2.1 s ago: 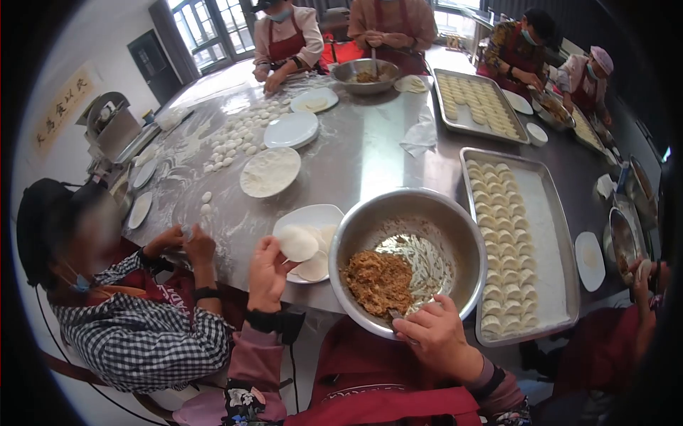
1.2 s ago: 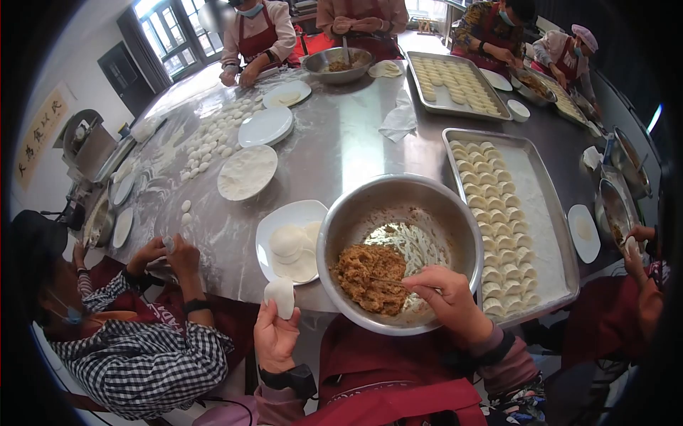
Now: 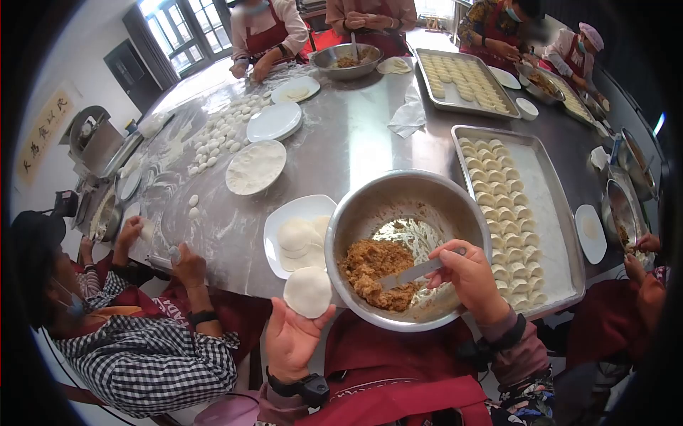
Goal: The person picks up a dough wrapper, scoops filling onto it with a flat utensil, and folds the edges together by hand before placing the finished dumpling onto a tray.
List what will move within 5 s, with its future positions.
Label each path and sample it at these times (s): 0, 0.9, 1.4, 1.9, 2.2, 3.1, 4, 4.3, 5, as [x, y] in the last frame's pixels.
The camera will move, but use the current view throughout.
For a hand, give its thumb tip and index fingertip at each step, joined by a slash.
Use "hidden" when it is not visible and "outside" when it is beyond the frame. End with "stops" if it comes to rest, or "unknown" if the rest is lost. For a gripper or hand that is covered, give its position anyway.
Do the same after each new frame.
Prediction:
round dough wrapper: [307, 292] [322, 295] [327, 294] [316, 294] [311, 290] [342, 281] [338, 299] [396, 315] [413, 315]
flat metal filling spatula: [414, 273] [425, 268] [421, 261] [409, 242] [402, 231] [392, 303] [414, 297] hidden hidden
left hand: [270, 298]/[300, 277] [287, 295]/[316, 279] [296, 294]/[323, 278] [283, 294]/[312, 279] [278, 292]/[306, 274] [300, 282]/[339, 260] [290, 295]/[333, 277] [353, 303]/[396, 289] [403, 325]/[407, 298]
right hand: [442, 253]/[431, 258] [452, 247]/[444, 251] [450, 239]/[443, 245] [435, 221]/[430, 226] [440, 222]/[428, 222] [439, 334]/[429, 322] [424, 322]/[418, 306] [420, 335]/[416, 322] [430, 314]/[436, 303]

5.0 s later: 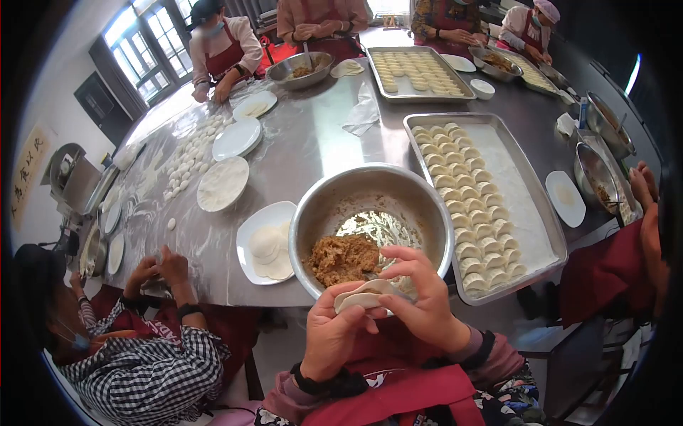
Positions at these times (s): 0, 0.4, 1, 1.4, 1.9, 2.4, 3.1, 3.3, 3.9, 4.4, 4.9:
round dough wrapper: [368, 297] [354, 296] [362, 300] [367, 306] [374, 312] [374, 310] [377, 308] [382, 312] [375, 299] [382, 302] [382, 307]
left hand: [361, 308]/[363, 283] [352, 312]/[345, 279] [365, 316]/[357, 285] [373, 319]/[369, 288] [378, 317]/[381, 293] [378, 313]/[375, 286] [381, 314]/[378, 286] [388, 321]/[390, 295] [377, 308]/[368, 275] [385, 308]/[384, 288] [380, 309]/[380, 285]
right hand: [383, 294]/[387, 283] [376, 306]/[379, 292] [381, 303]/[390, 290] [388, 306]/[392, 297] [396, 310]/[399, 302] [395, 312]/[399, 304] [393, 313]/[399, 303] [393, 313]/[398, 305] [390, 302]/[394, 295] [392, 300]/[394, 289] [387, 307]/[391, 300]

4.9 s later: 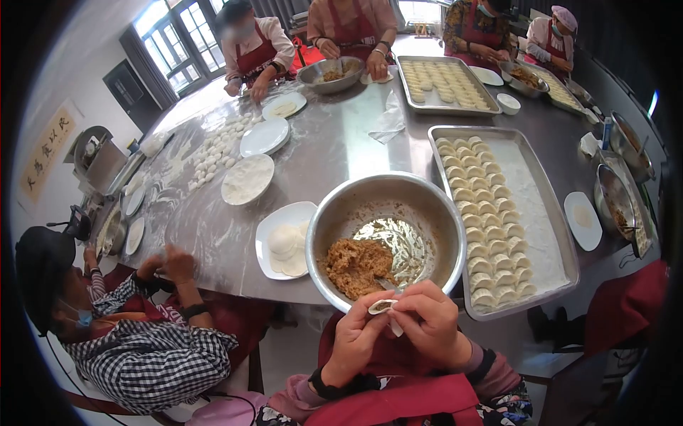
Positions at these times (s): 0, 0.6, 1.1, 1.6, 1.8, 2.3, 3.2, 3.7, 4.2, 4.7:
round dough wrapper: [387, 311] [386, 312] [382, 310] [386, 310] [382, 310] [381, 311] [395, 327] [396, 315] [393, 314] [403, 311]
left hand: [385, 313]/[388, 290] [385, 314]/[388, 290] [383, 312]/[385, 286] [384, 313]/[391, 286] [384, 311]/[385, 279] [381, 316]/[385, 284] [391, 320]/[393, 294] [390, 323]/[385, 300] [378, 323]/[388, 292] [376, 306]/[403, 282]
right hand: [392, 312]/[396, 305] [389, 311]/[394, 302] [387, 306]/[389, 299] [387, 305]/[391, 296] [386, 305]/[387, 296] [383, 310]/[382, 302] [389, 321]/[383, 314] [390, 319]/[384, 311] [399, 312]/[396, 297] [417, 299]/[405, 288]

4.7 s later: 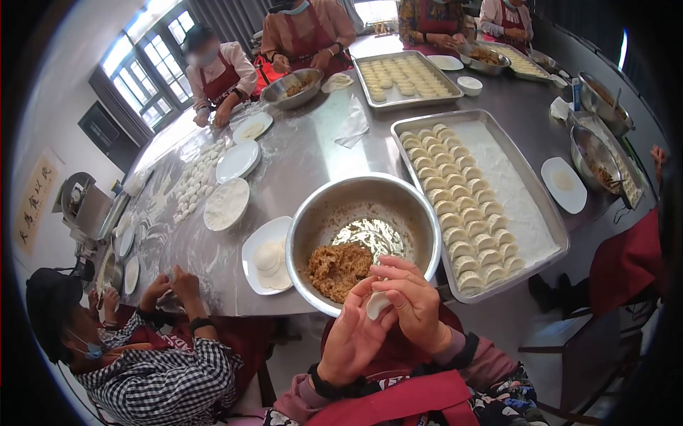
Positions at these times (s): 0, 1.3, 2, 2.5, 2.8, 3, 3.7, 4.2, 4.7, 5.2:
round dough wrapper: [378, 305] hidden [393, 301] [396, 301] [406, 301] [413, 302] [546, 238] [543, 249] stops
left hand: [348, 303]/[375, 277] [368, 288]/[403, 290] [363, 285]/[402, 279] [355, 282]/[403, 271] [358, 282]/[404, 272] [364, 278]/[404, 266] [296, 274]/[322, 259] [285, 277]/[304, 261] [261, 278]/[276, 263] [252, 280]/[266, 266]
right hand: [389, 291]/[376, 282] [384, 324]/[383, 317] [397, 307]/[385, 296] [408, 297]/[397, 283] [410, 301]/[405, 277] [411, 309]/[411, 275] [536, 244]/[536, 236] [539, 252]/[534, 245] stops

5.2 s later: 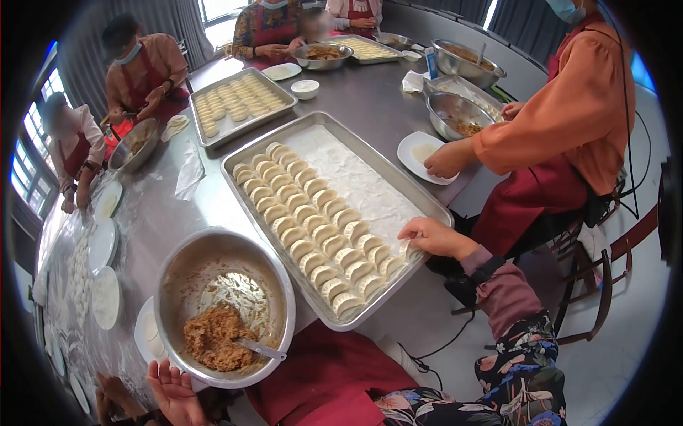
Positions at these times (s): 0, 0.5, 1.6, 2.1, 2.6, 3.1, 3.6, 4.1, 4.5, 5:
flat metal filling spatula: [261, 349] [261, 349] [261, 349] [261, 349] [261, 349] [261, 349] [261, 349] [261, 349] [261, 349] [240, 345]
round dough wrapper: hidden [144, 330] [157, 329] [156, 334] [158, 341] [153, 361] [151, 355] [154, 361] [144, 371] [163, 383]
left hand: [148, 378]/[152, 359] [136, 364]/[136, 359] [156, 335]/[152, 332] [151, 332]/[142, 328] [160, 344]/[154, 339] [149, 360]/[149, 353] [149, 358]/[141, 348] [153, 360]/[146, 348] [151, 373]/[144, 365] [165, 382]/[162, 374]
right hand: [410, 246]/[404, 240] [420, 241]/[420, 237] [340, 322]/[330, 315] [310, 330]/[298, 324] [306, 339]/[294, 334] [301, 347]/[290, 341] [297, 349]/[285, 340] [298, 349]/[287, 341] [295, 353]/[280, 335] [252, 362]/[241, 358]

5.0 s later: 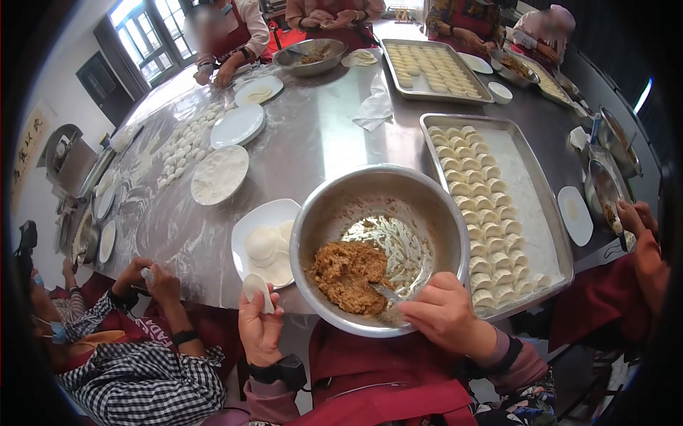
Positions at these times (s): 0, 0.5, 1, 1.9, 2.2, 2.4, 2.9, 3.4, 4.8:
flat metal filling spatula: [391, 295] [410, 263] [400, 281] [389, 298] [371, 312] [368, 307] [363, 311] [391, 304] [400, 292]
round dough wrapper: [257, 293] [264, 290] [268, 299] [359, 300] [348, 299] [323, 297] [318, 305] [325, 302] [293, 296]
left hand: [255, 291]/[254, 280] [251, 297]/[258, 280] [251, 308]/[260, 287] [306, 307]/[354, 273] [294, 310]/[347, 275] [274, 309]/[320, 273] [270, 309]/[317, 278] [269, 300]/[322, 274] [247, 292]/[290, 274]
right hand: [408, 318]/[406, 310] [435, 278]/[431, 271] [418, 285]/[413, 279] [426, 347]/[421, 340] [398, 362]/[389, 356] [404, 362]/[397, 356] [393, 357]/[384, 354] [435, 335]/[433, 323] [417, 300]/[411, 292]

